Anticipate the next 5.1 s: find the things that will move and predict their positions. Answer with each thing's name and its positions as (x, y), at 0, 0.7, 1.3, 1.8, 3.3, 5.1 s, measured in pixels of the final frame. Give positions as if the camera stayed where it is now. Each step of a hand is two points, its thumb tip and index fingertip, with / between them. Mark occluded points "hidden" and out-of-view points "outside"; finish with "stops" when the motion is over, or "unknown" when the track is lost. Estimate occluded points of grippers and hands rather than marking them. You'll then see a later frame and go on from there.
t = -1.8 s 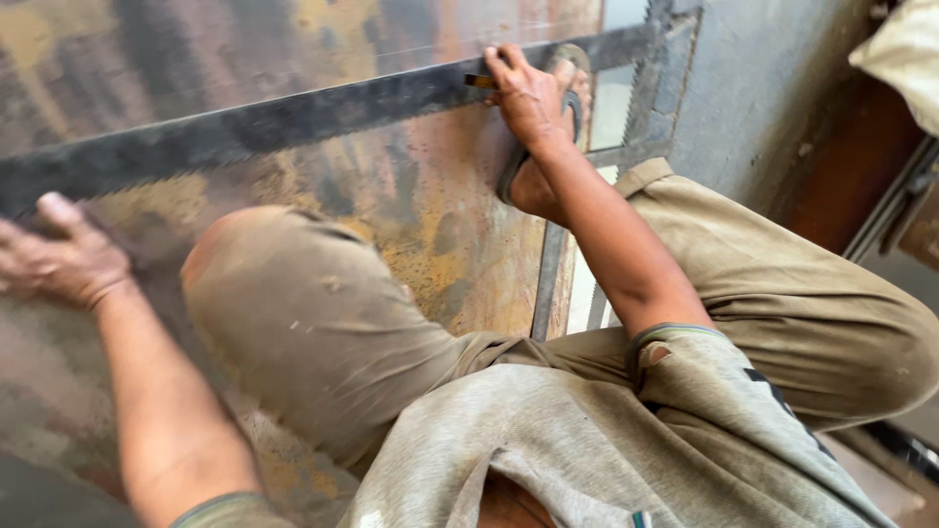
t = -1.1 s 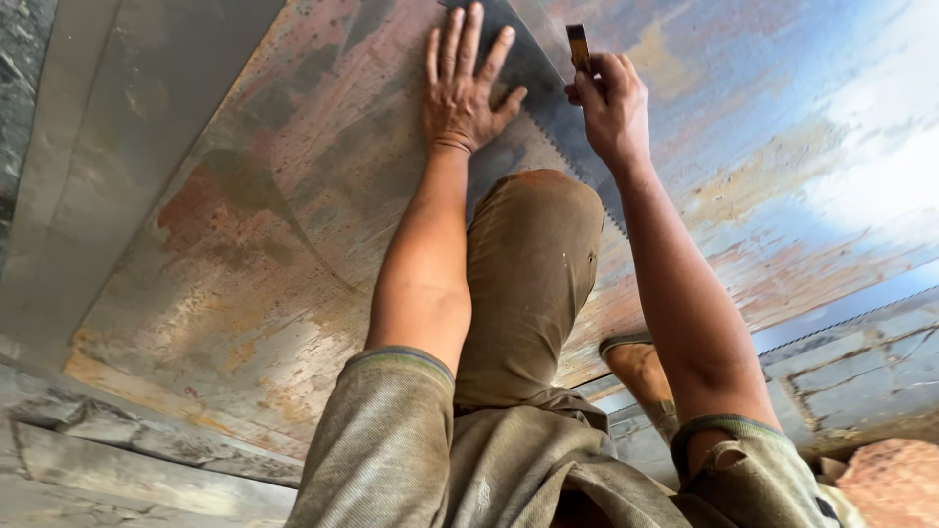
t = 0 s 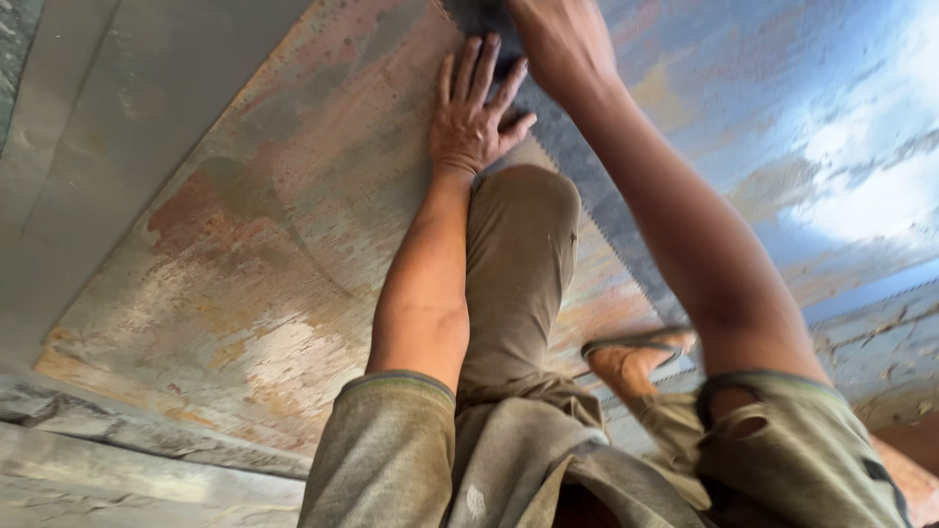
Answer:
long dark saw blade: (540, 117) (556, 114) (498, 137) (579, 162) (535, 75) (534, 70)
small yellow and black scribing tool: hidden hidden hidden (662, 246) (662, 183) hidden
left hand: (532, 111)/(523, 51) (458, 28)/outside (345, 14)/(308, 17) (388, 14)/outside (483, 32)/outside (514, 54)/outside

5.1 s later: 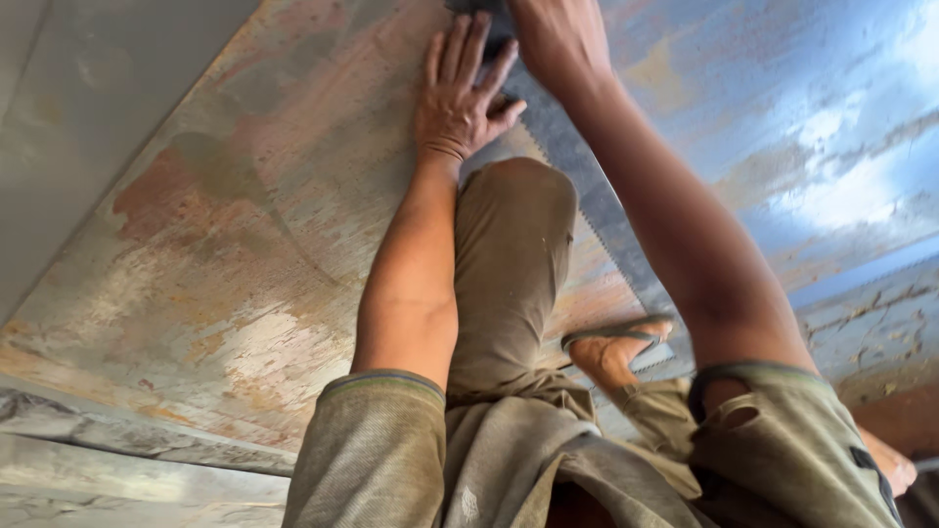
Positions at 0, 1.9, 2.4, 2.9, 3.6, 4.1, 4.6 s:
long dark saw blade: (540, 117) (581, 208) (578, 202) (584, 180) (555, 130) (538, 124) (571, 126)
small yellow and black scribing tool: hidden (657, 287) (658, 283) (682, 264) (605, 102) hidden hidden
left hand: (520, 100)/(513, 34) (401, 63)/(360, 64) (404, 67)/(367, 55) (448, 82)/(418, 17) (536, 128)/(526, 69) (529, 132)/(525, 71) (549, 117)/(551, 54)

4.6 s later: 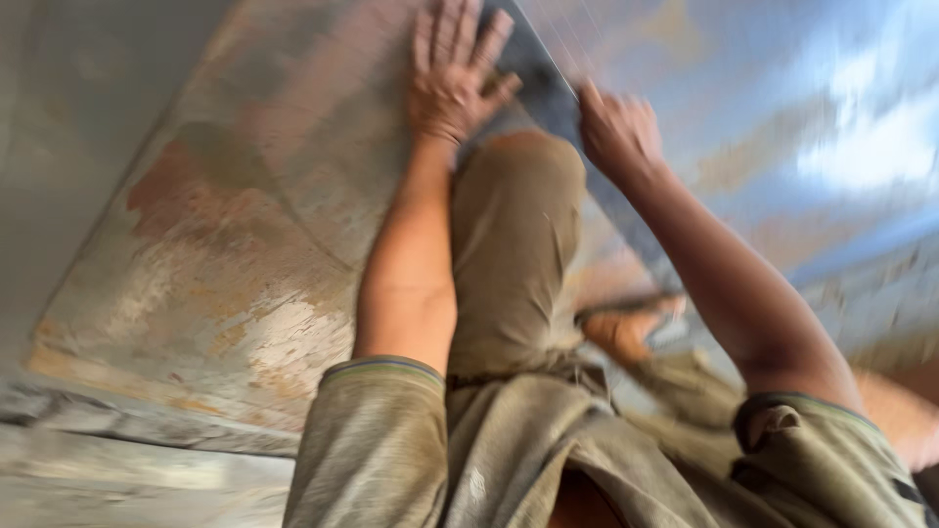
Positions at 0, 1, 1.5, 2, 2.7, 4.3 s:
long dark saw blade: (537, 81) (521, 135) (514, 157) (536, 161) (532, 140) (502, 78)
right hand: (587, 108)/(582, 93) (656, 272)/(659, 261) (621, 253)/(651, 231) (620, 251)/(650, 227) (626, 243)/(658, 222) unknown

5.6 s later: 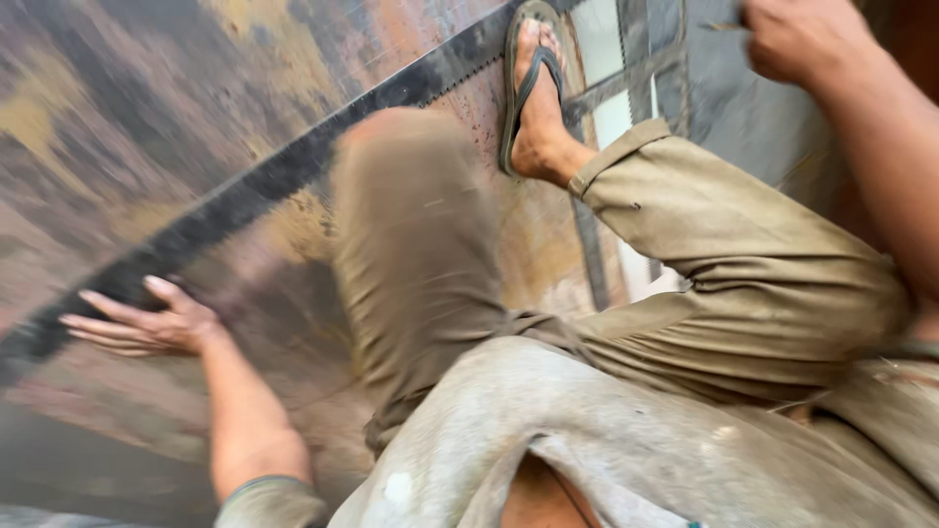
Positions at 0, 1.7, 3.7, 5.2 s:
long dark saw blade: (249, 191) outside (187, 84) (279, 123)
small yellow and black scribing tool: (725, 26) hidden hidden (432, 8)
left hand: (142, 282)/(78, 298) (185, 46)/(131, 24) (108, 193)/(72, 200) (80, 250)/(38, 269)
right hand: (762, 31)/(760, 30) outside outside (454, 20)/outside

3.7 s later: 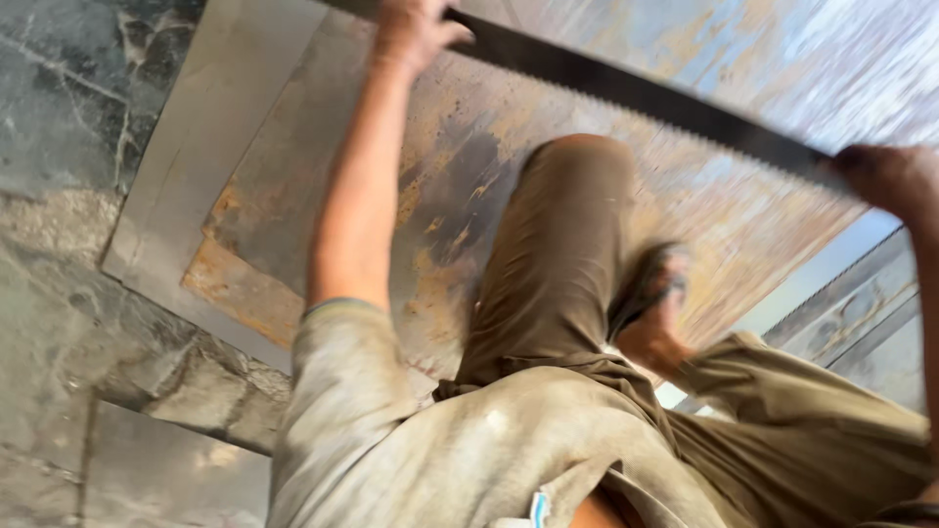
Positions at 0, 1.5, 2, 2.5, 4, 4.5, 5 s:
long dark saw blade: (572, 70) (569, 150) (574, 150) (572, 151) (472, 84) (471, 70) (495, 90)
small yellow and black scribing tool: hidden (705, 240) (709, 237) (710, 238) outside outside hidden
left hand: (483, 39)/(465, 9) (408, 17)/outside unknown
right hand: (813, 158)/(830, 160) (702, 257)/(734, 235) (707, 257)/(733, 233) (709, 258)/(732, 238) (455, 11)/(456, 1) outside (460, 10)/outside

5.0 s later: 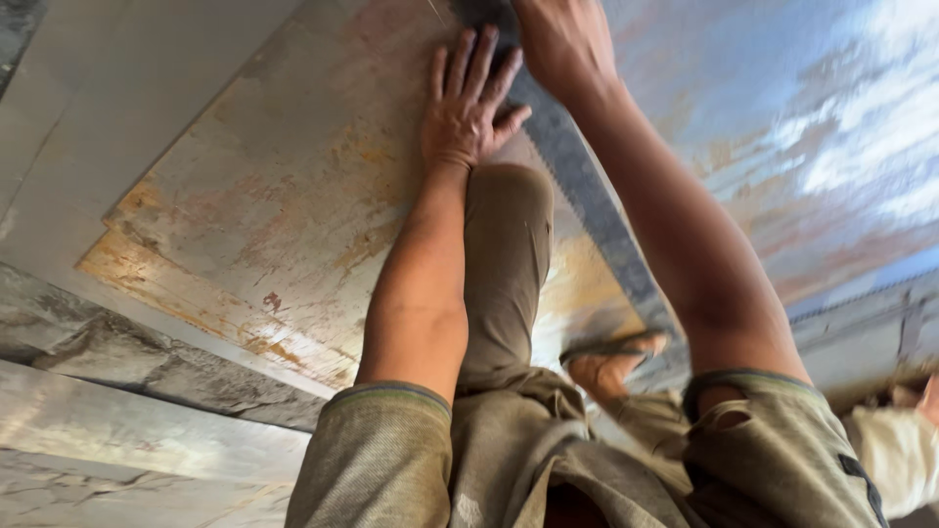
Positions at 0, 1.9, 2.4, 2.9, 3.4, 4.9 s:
long dark saw blade: (546, 125) (627, 214) (635, 217) (614, 201) (575, 126) (578, 104)
small yellow and black scribing tool: hidden (687, 299) (692, 295) (693, 297) (654, 195) hidden
right hand: (549, 50)/(533, 4) (675, 308)/(710, 293) (681, 303)/(714, 288) (682, 310)/(714, 294) (640, 222)/(668, 196) (646, 178)/(640, 137)

